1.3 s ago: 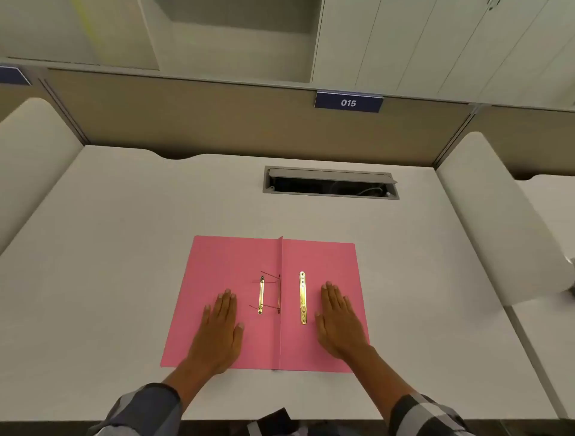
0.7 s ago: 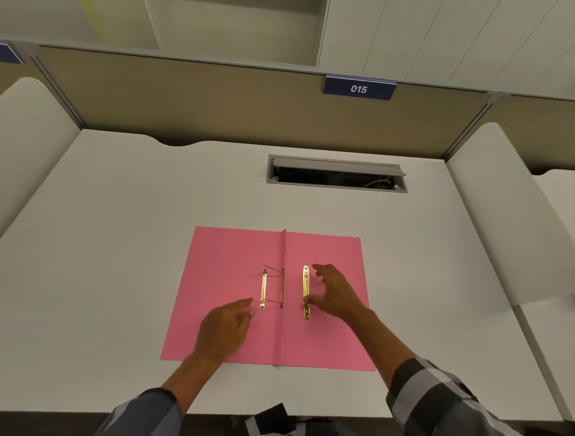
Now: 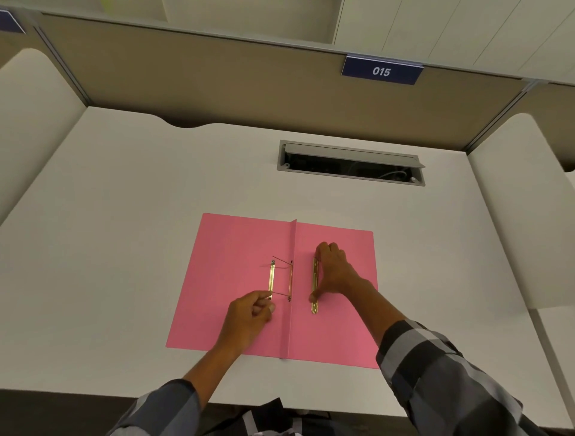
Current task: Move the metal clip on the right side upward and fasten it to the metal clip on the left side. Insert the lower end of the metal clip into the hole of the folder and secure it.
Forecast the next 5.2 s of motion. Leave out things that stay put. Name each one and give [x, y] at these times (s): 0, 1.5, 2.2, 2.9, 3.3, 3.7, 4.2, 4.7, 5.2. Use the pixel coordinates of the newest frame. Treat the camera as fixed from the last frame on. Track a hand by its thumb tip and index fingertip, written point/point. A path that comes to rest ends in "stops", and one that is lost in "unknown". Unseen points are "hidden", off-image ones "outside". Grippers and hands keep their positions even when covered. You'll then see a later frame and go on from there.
gold metal clip bar: [314, 286] [287, 275] [287, 274] [286, 274] [287, 276] [288, 275] [289, 279] [292, 284] [297, 285]
left hand: [268, 308]/[271, 295] [282, 299]/[286, 290] [281, 298]/[288, 287] [271, 270]/[272, 259] [282, 268]/[287, 259] [282, 269]/[286, 260] [270, 272]/[277, 265] [290, 312]/[293, 289] [300, 319]/[299, 285]
right hand: [307, 301]/[318, 259] [285, 267]/[293, 245] [285, 265]/[291, 244] [287, 267]/[289, 246] [290, 270]/[289, 248] [286, 269]/[289, 248] [292, 271]/[289, 251] [291, 275]/[291, 251] [296, 277]/[303, 260]

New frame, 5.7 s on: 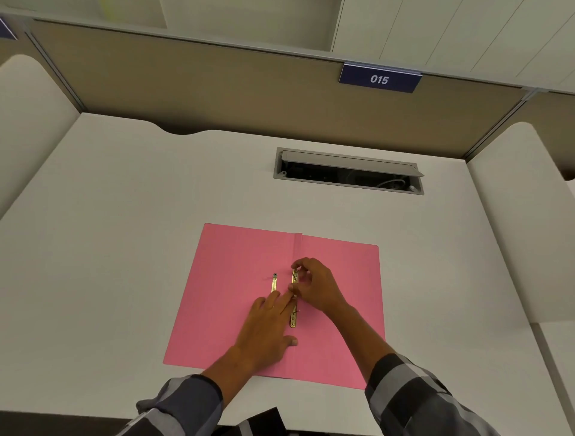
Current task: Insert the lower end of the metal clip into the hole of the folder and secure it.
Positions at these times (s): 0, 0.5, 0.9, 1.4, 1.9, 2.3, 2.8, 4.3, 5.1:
left hand: [301, 342]/[296, 299] [301, 340]/[295, 300] [299, 340]/[295, 298] [299, 340]/[294, 299] [298, 341]/[292, 301] [297, 342]/[292, 300] [292, 341]/[294, 298] [279, 341]/[294, 296] [279, 341]/[293, 296]
right hand: [291, 287]/[294, 272] [303, 274]/[303, 272] [301, 273]/[300, 270] [300, 270]/[295, 269] [300, 271]/[295, 268] [299, 271]/[294, 268] [310, 284]/[303, 271] [294, 324]/[289, 333] [291, 339]/[291, 340]

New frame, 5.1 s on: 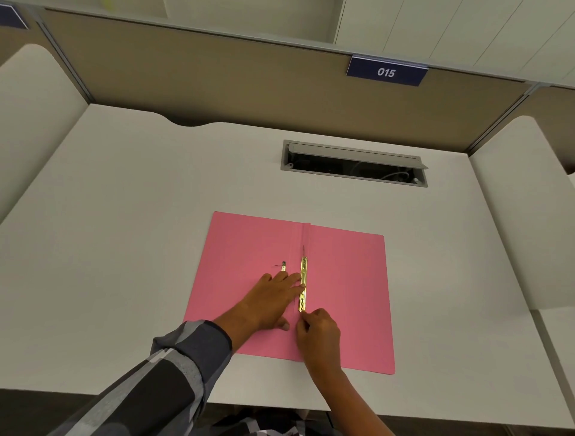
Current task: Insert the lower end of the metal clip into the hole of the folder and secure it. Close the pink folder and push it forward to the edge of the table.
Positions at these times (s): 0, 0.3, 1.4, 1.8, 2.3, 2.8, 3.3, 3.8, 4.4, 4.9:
pink folder: [294, 289] [294, 289] [294, 289] [294, 290] [306, 290] [340, 291] [352, 294] [345, 295] [346, 295] [339, 280]
left hand: [288, 325]/[301, 282] [289, 327]/[301, 283] [224, 276]/[197, 273] [207, 260]/[199, 266] [235, 240]/[240, 241] [332, 264]/[336, 259] [298, 282]/[294, 279] [305, 287]/[300, 284] [308, 287]/[304, 279] [293, 269]/[292, 262]
right hand: [301, 323]/[300, 324] [300, 321]/[300, 319] [301, 329]/[302, 315] [302, 330]/[303, 316] [301, 311]/[310, 304] [364, 257]/[335, 259] [420, 273]/[389, 282] [384, 308]/[393, 294] [389, 310]/[401, 297] [393, 302]/[395, 287]

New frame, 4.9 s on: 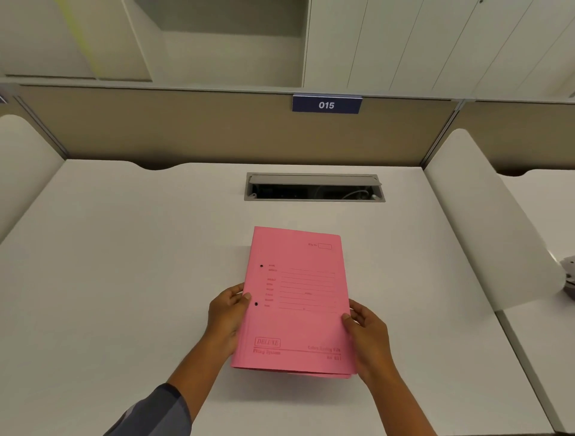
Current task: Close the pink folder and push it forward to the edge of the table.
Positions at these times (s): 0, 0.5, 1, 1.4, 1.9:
pink folder: [296, 299] [220, 246] [154, 213] [163, 203] [174, 196]
left hand: [248, 293]/[248, 286] [166, 242]/[170, 236] [110, 211]/[115, 207] [123, 202]/[127, 196] [143, 196]/[139, 190]
right hand: [346, 315]/[345, 300] [274, 257]/[263, 244] [200, 217]/[186, 210] [201, 205]/[191, 205] [194, 208]/[206, 199]

